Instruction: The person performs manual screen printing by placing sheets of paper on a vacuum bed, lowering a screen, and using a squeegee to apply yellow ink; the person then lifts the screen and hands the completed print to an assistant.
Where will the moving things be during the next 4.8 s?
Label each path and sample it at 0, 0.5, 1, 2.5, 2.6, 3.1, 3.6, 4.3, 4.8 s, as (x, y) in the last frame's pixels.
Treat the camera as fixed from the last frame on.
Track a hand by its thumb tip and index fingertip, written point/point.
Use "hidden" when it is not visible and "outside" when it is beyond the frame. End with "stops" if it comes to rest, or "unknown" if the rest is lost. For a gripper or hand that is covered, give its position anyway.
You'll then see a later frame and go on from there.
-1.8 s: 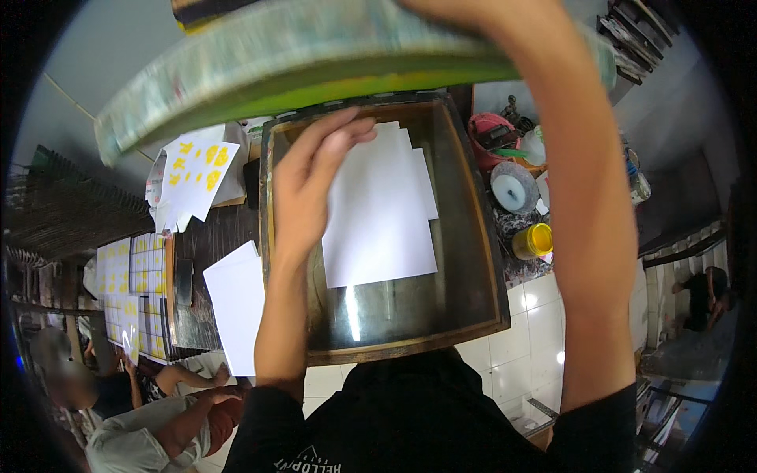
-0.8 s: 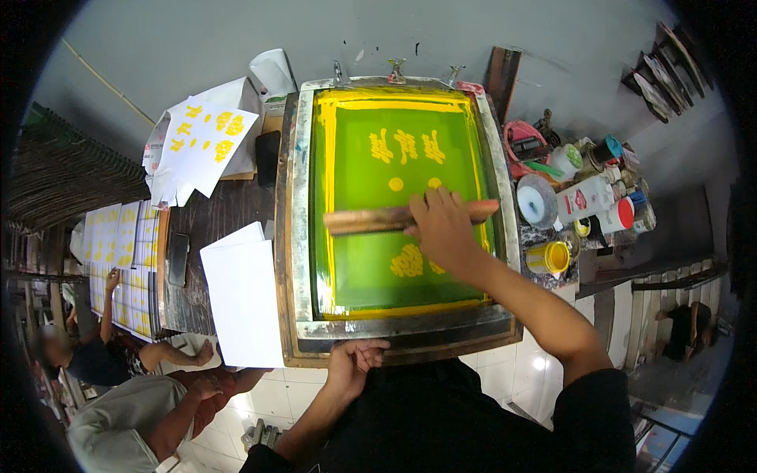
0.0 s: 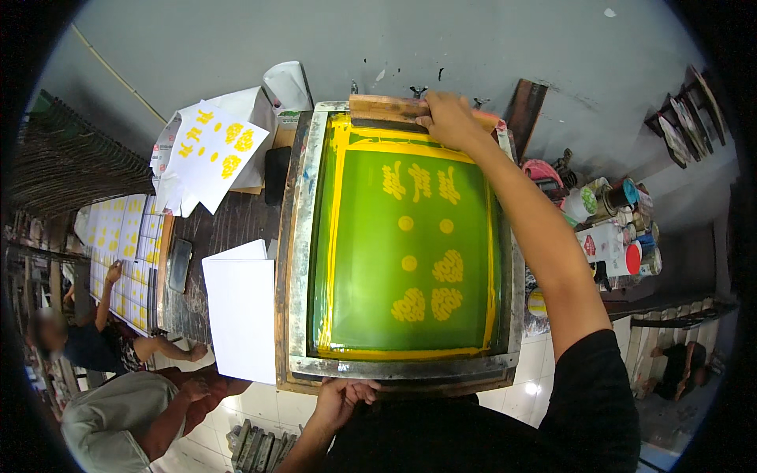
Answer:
green mesh printing screen with metal frame: (406, 234) (406, 240) (432, 267) hidden hidden hidden (461, 65) (488, 58) (441, 295)
wooden squeegee: (423, 116) (420, 215) (436, 336) hidden hidden hidden hidden hidden (475, 259)
white paper sheet: hidden hidden hidden (180, 410) (113, 431) stops
white paper sheet: (241, 317) (241, 317) (241, 317) (241, 317) (245, 316) (266, 343) (317, 312) (407, 240) hidden
left hand: (352, 378)/(367, 382) (355, 371)/(370, 375) (342, 385)/(374, 374) (272, 374)/(272, 364) (270, 365)/(270, 358) (333, 381)/(338, 377) (359, 269)/(336, 231) (468, 196)/(453, 160) (357, 383)/(374, 367)
right hand: (420, 121)/(428, 104) (419, 225)/(429, 208) (474, 342)/(493, 327) unknown

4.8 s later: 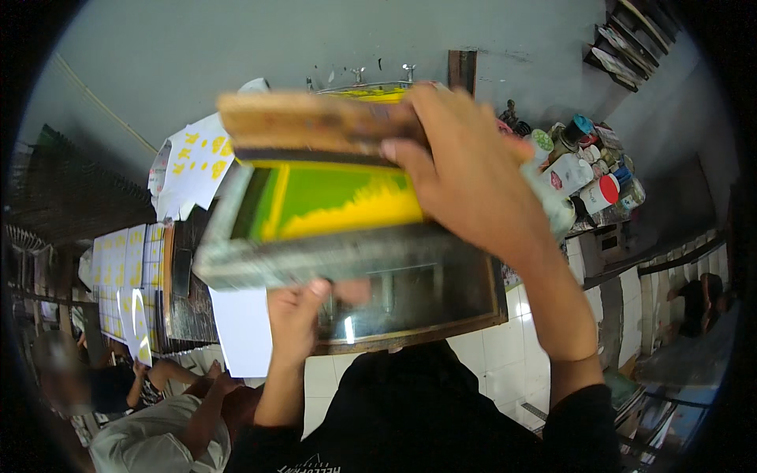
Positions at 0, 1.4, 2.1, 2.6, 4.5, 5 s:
green mesh printing screen with metal frame: (367, 177) (368, 192) (370, 197) (358, 160) hidden (353, 31)
wooden squeegee: (373, 132) (371, 108) (382, 189) (364, 171) hidden hidden
white paper sheet: (244, 329) (244, 329) (244, 329) (244, 329) (287, 297) (367, 223)
left hand: (322, 285)/(344, 284) (352, 341)/(366, 343) (350, 331)/(367, 332) (312, 306)/(345, 302) (343, 322)/(335, 301) (412, 190)/(397, 159)
right hand: (389, 155)/(408, 112) (369, 116)/(374, 99) (381, 194)/(387, 182) (415, 185)/(421, 153) unknown

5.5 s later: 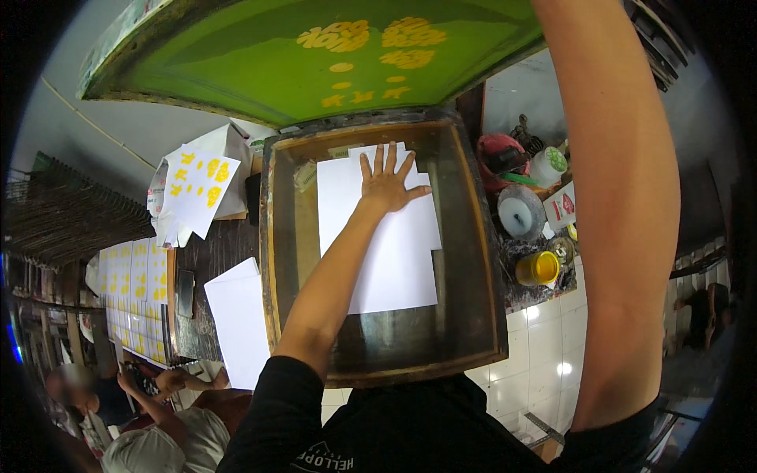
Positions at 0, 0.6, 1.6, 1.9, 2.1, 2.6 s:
green mesh printing screen with metal frame: (353, 148) (370, 242) (372, 226) (368, 223) (369, 224) (370, 231)
wooden squeegee: hidden (381, 254) (373, 150) (370, 126) (372, 116) (378, 214)
left hand: (431, 188)/(410, 152) (340, 357)/(358, 358) (350, 369)/(372, 364) (350, 367)/(368, 361) (350, 366)/(366, 360) (350, 360)/(368, 356)

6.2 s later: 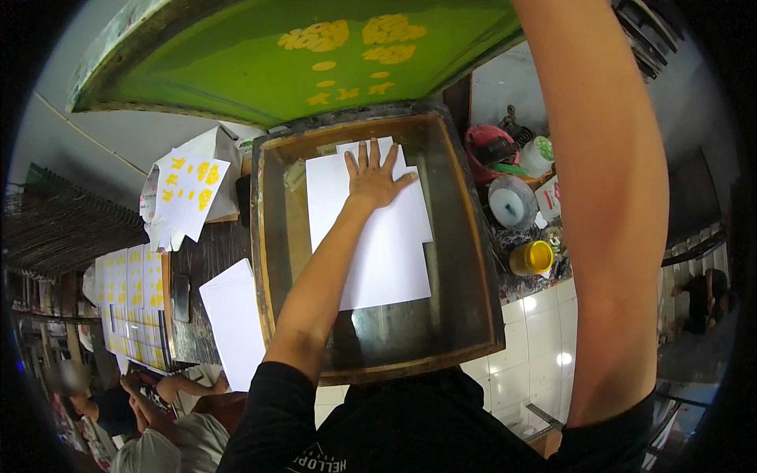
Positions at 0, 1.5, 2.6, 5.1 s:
green mesh printing screen with metal frame: (325, 53) (362, 222) (362, 226) (328, 69)
wooden squeegee: hidden (362, 166) (370, 214) hidden
white paper sheet: (369, 229) hidden hidden (123, 390)
white paper sheet: (233, 326) (233, 326) (233, 326) (276, 333)
left hand: (415, 173)/(394, 142) (350, 367)/(368, 370) (350, 358)/(366, 359) (294, 284)/(268, 260)
right hand: outside (365, 177)/(363, 155) (372, 223)/(376, 206) outside

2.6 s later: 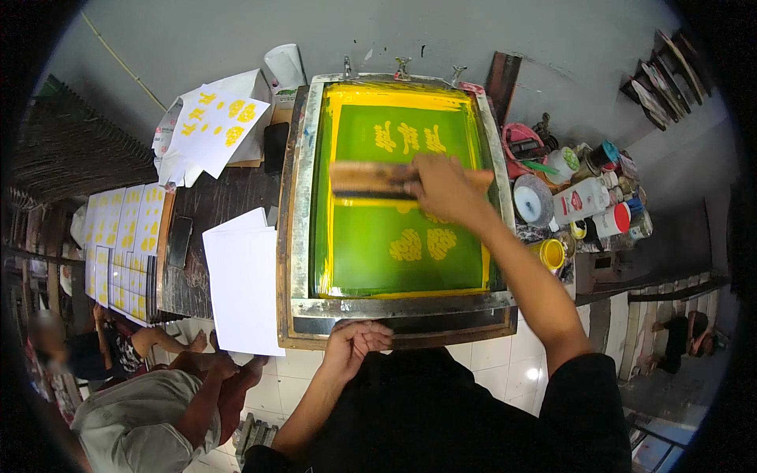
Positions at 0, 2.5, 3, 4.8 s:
green mesh printing screen with metal frame: (402, 189) (446, 26) (446, 16) (401, 188)
wooden squeegee: (412, 180) hidden hidden (407, 155)
white paper sheet: (242, 287) (290, 290) (407, 199) hidden
left hand: (365, 325)/(381, 328) (317, 239)/(293, 210) (447, 167)/(435, 138) (359, 331)/(382, 331)
right hand: (412, 189)/(418, 173) outside outside (406, 169)/(411, 146)

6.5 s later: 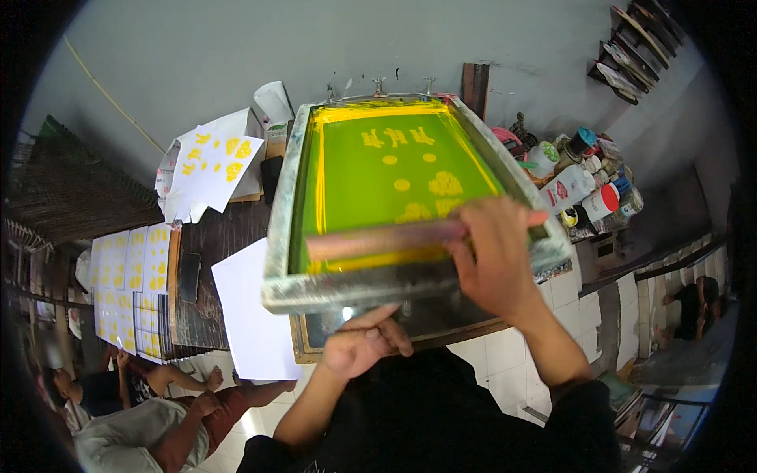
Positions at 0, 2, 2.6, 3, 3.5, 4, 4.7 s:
green mesh printing screen with metal frame: (402, 177) (412, 53) (412, 41) (430, 51) (404, 205) (396, 205) (390, 201)
wooden squeegee: (426, 234) hidden hidden hidden (411, 249) (408, 246) (386, 115)
white paper sheet: (251, 317) (303, 311) (392, 218) (399, 209) hidden hidden hidden
left hand: (367, 328)/(395, 314) (325, 284)/(299, 260) (434, 176)/(419, 151) (442, 144)/(422, 120) (375, 326)/(386, 319) (372, 338)/(389, 330) (374, 343)/(389, 332)
right hand: (450, 240)/(456, 219) outside outside outside (419, 267)/(425, 234) (411, 254)/(411, 235) (387, 123)/(389, 106)

